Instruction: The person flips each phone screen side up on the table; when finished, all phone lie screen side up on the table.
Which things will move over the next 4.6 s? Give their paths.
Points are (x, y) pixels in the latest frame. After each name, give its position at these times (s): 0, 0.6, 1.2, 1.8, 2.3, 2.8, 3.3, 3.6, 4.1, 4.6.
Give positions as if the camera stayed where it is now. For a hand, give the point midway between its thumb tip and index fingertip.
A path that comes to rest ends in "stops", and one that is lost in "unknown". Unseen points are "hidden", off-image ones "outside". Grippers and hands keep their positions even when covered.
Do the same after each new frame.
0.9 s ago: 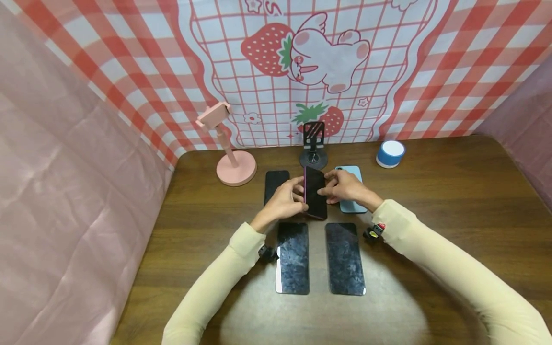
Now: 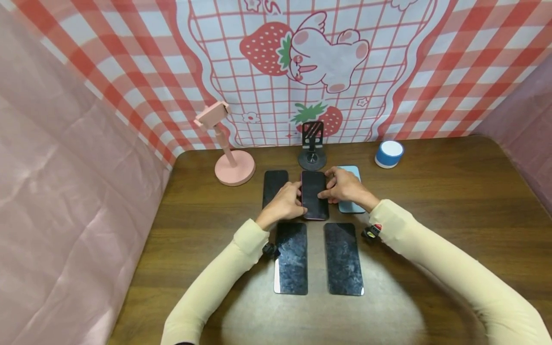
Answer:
left hand: (303, 194) (304, 196) (309, 194) (318, 192) (337, 195) (355, 195) (363, 196) stops
right hand: (322, 184) (322, 184) (324, 183) (335, 181) (349, 179) (359, 172) stops

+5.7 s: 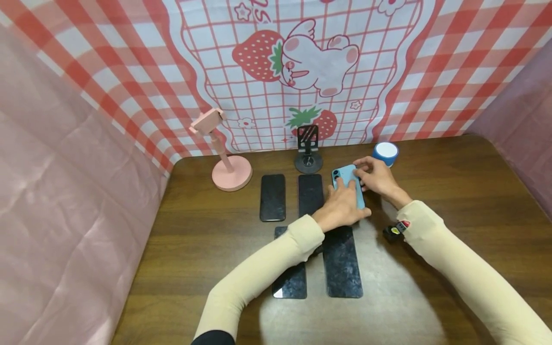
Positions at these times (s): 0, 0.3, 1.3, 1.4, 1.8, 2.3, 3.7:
left hand: (361, 194) (361, 191) (347, 182) (346, 183) (338, 188) (339, 192) (339, 195)
right hand: (353, 167) (356, 164) (348, 179) (349, 181) (350, 186) (355, 187) (358, 188)

